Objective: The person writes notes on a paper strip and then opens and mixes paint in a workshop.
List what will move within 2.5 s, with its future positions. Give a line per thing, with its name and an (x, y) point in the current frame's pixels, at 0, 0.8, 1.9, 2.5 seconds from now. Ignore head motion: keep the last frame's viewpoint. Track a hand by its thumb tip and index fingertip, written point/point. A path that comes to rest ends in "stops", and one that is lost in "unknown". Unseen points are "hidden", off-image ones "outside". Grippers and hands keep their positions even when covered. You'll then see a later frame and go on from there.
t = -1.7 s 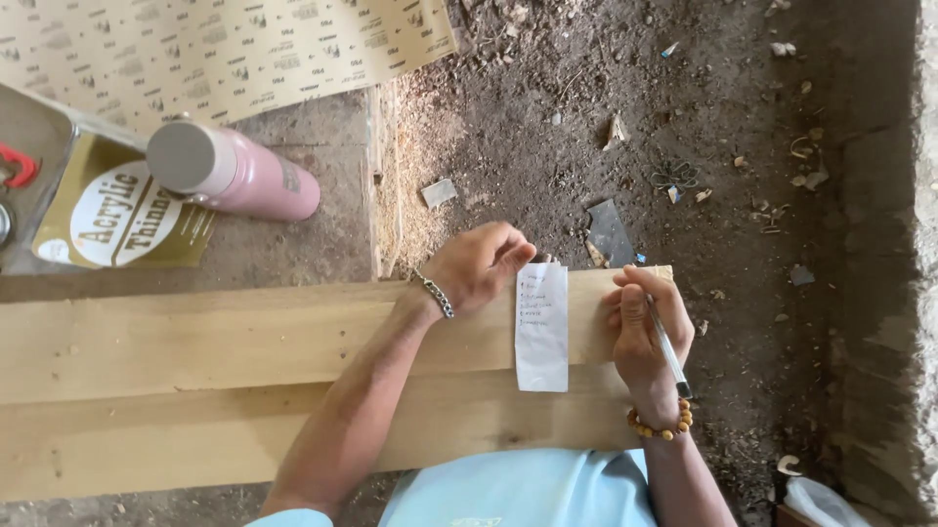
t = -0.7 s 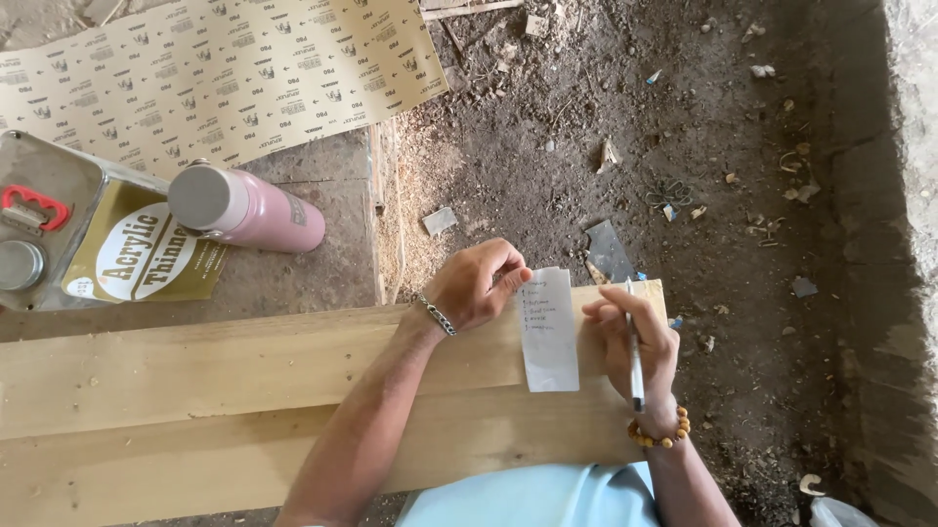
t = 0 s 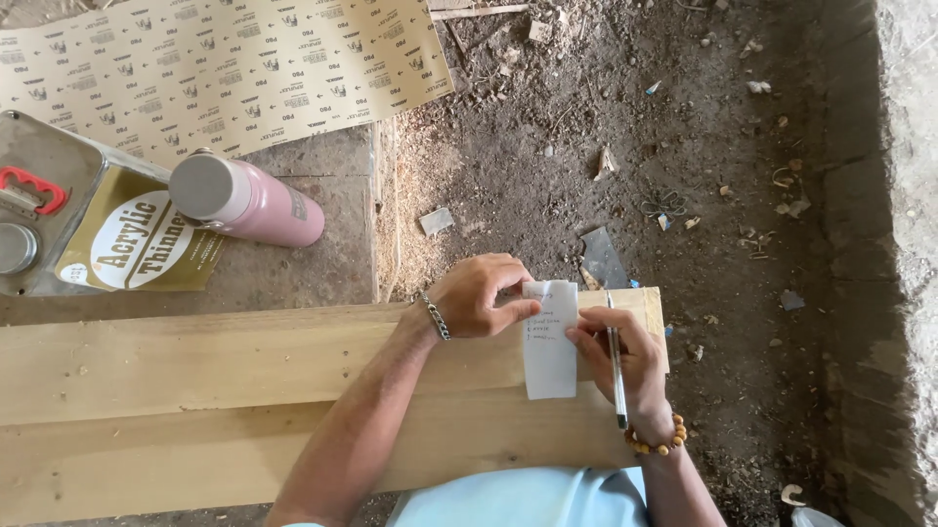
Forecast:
ballpoint pen with black end: (616, 363) (609, 343) (617, 342) (620, 340)
right hand: (573, 334)/(588, 314) (568, 315)/(576, 302) (579, 308)/(586, 306) (579, 307)/(586, 305)

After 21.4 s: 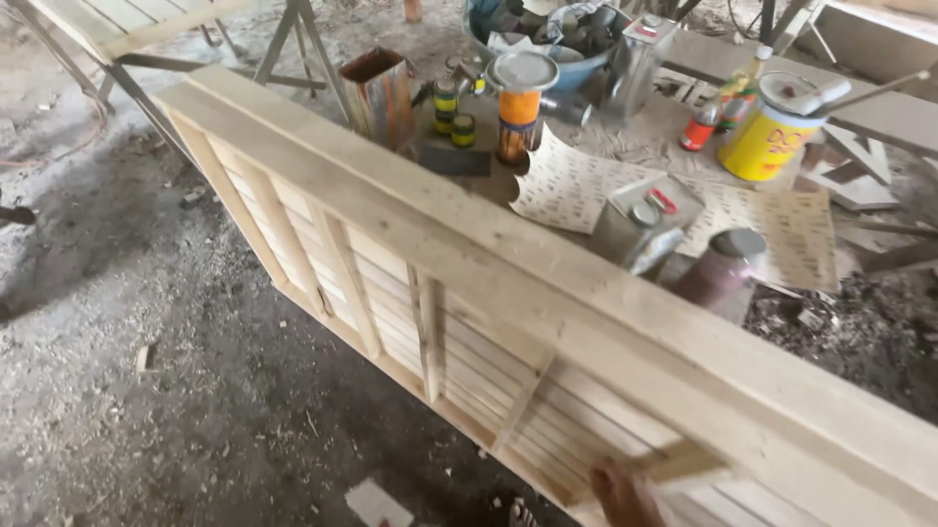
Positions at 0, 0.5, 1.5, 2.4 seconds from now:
white paper strip with notes: (377, 505) (374, 111) (421, 103) (431, 104)
ballpoint pen with black end: hidden (365, 141) (401, 113) (406, 115)
left hand: (380, 499)/(379, 480) (374, 130)/(379, 150) (399, 119)/(397, 121) (408, 119)/(403, 124)
right hand: (593, 475)/(589, 485) (467, 153)/(471, 152) (470, 137)/(498, 142) (460, 161)/(475, 149)

